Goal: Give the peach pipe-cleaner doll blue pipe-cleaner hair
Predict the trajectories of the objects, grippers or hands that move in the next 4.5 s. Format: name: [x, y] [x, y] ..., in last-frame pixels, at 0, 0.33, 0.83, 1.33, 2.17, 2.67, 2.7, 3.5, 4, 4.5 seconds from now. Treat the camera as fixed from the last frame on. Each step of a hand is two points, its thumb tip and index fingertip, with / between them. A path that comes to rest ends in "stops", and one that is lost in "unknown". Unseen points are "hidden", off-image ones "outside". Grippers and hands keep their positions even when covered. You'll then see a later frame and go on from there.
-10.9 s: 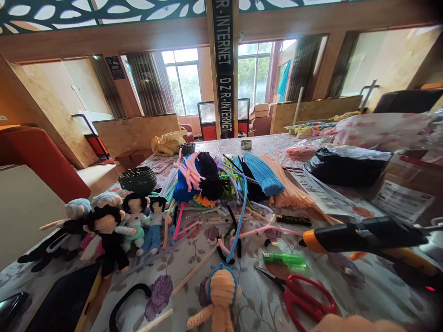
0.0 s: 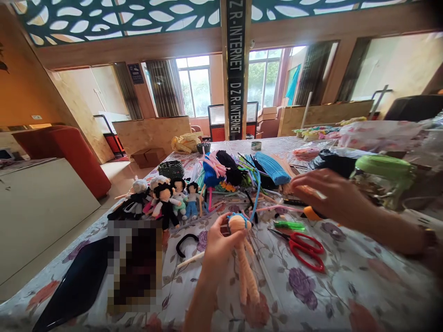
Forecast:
peach pipe-cleaner doll: [240, 242] [227, 224] [199, 218] [192, 213] [189, 194] [177, 199] [177, 199] [201, 196] [265, 210] [276, 201]
short blue pipe-cleaner piece: hidden hidden hidden hidden hidden hidden hidden [233, 192] [272, 190] [267, 192]
left hand: [246, 228]/[236, 215] [226, 212]/[208, 203] [196, 215]/[178, 220] [194, 213]/[180, 213] [187, 193]/[171, 203] [175, 198]/[161, 208] [174, 198]/[160, 209] [198, 192]/[189, 197] [264, 202]/[245, 186] [264, 201]/[255, 183]
right hand: [286, 198]/[282, 200] [243, 208]/[237, 205] [247, 221]/[243, 221] [249, 207]/[247, 211] [239, 211]/[236, 212] [207, 209]/[207, 204] [207, 209]/[207, 203] [234, 191]/[236, 196] [276, 195]/[272, 197] [274, 197]/[270, 200]

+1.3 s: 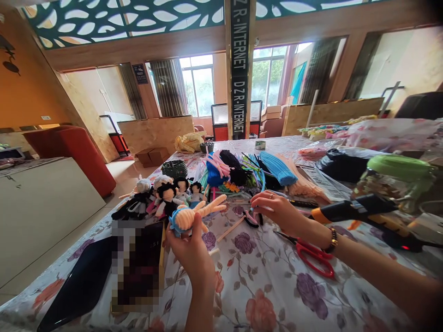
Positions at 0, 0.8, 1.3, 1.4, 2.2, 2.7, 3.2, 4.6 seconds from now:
peach pipe-cleaner doll: [196, 214] [191, 195] [179, 200] [179, 200] [205, 198] [271, 213] [283, 203] [284, 211]
short blue pipe-cleaner piece: hidden hidden hidden hidden [238, 192] [279, 191] [274, 193] [269, 200]
left hand: [198, 213]/[183, 214] [191, 193]/[175, 203] [179, 198]/[164, 208] [178, 198]/[164, 209] [202, 192]/[192, 197] [271, 203]/[250, 186] [271, 202]/[260, 183] [276, 206]/[265, 189]
right hand: [254, 208]/[252, 212] [244, 212]/[241, 213] [211, 209]/[211, 204] [210, 209]/[210, 203] [238, 191]/[241, 196] [284, 196]/[279, 198] [281, 198]/[277, 201] [279, 203]/[278, 204]

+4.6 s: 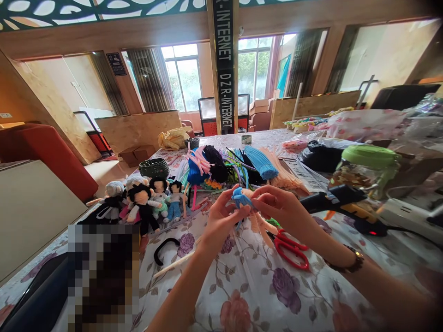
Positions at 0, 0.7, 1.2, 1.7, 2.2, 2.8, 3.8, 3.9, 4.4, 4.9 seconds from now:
peach pipe-cleaner doll: [253, 212] [256, 219] [252, 217] [239, 219] [218, 228] [200, 237] stops
short blue pipe-cleaner piece: [244, 199] [247, 210] [245, 210] [246, 200] [252, 207] [248, 203] [243, 200] [242, 200] [232, 203] [232, 203]
green lighter: [275, 223] [275, 223] [275, 223] [275, 223] [275, 223] hidden hidden hidden [266, 221] [260, 224]
left hand: [249, 205]/[241, 187] [246, 202]/[241, 206] [244, 202]/[239, 204] [230, 195]/[233, 201] unknown
right hand: [252, 202]/[253, 203] [250, 210]/[251, 204] [251, 213]/[254, 215] [253, 209]/[255, 214] [261, 210]/[262, 216] [256, 208]/[254, 212] [255, 213]/[256, 212] [255, 216]/[257, 214] [263, 221]/[265, 220] [248, 209]/[248, 231]

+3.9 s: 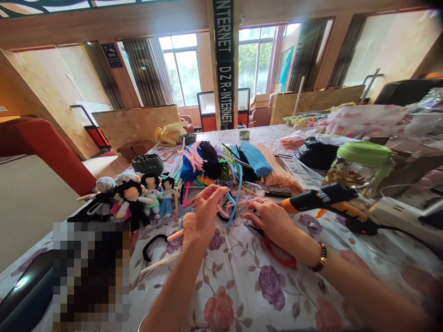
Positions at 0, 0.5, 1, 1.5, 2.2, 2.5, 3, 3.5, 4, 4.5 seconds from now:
short blue pipe-cleaner piece: [231, 198] [220, 201] [220, 201] [227, 204] [229, 208] [227, 209] stops
green lighter: hidden [255, 220] [242, 225] [238, 239] [236, 233] stops
left hand: [227, 188]/[226, 196] [214, 192]/[214, 198] [215, 192]/[215, 200] [222, 195]/[222, 205] [222, 197]/[227, 205] [220, 197]/[225, 207] stops
right hand: [246, 213]/[248, 211] [254, 219]/[255, 218] [236, 208]/[236, 230] [234, 226]/[236, 238] [235, 228]/[234, 232] [235, 228]/[231, 224] [234, 230]/[229, 223] [234, 229]/[228, 219] stops

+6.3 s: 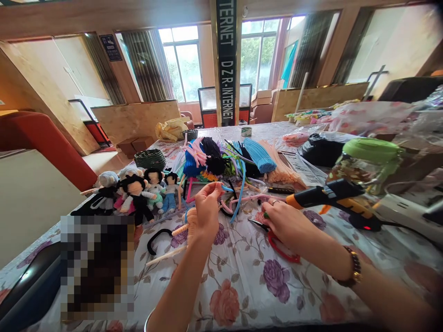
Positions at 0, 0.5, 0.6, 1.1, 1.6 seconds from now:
red-handled scissors: [277, 242] [273, 233] [268, 224] [253, 210] [256, 208]
right hand: [271, 218]/[264, 216] [274, 234]/[284, 237] [265, 228]/[276, 232] [244, 206]/[247, 209] [245, 206]/[253, 212]

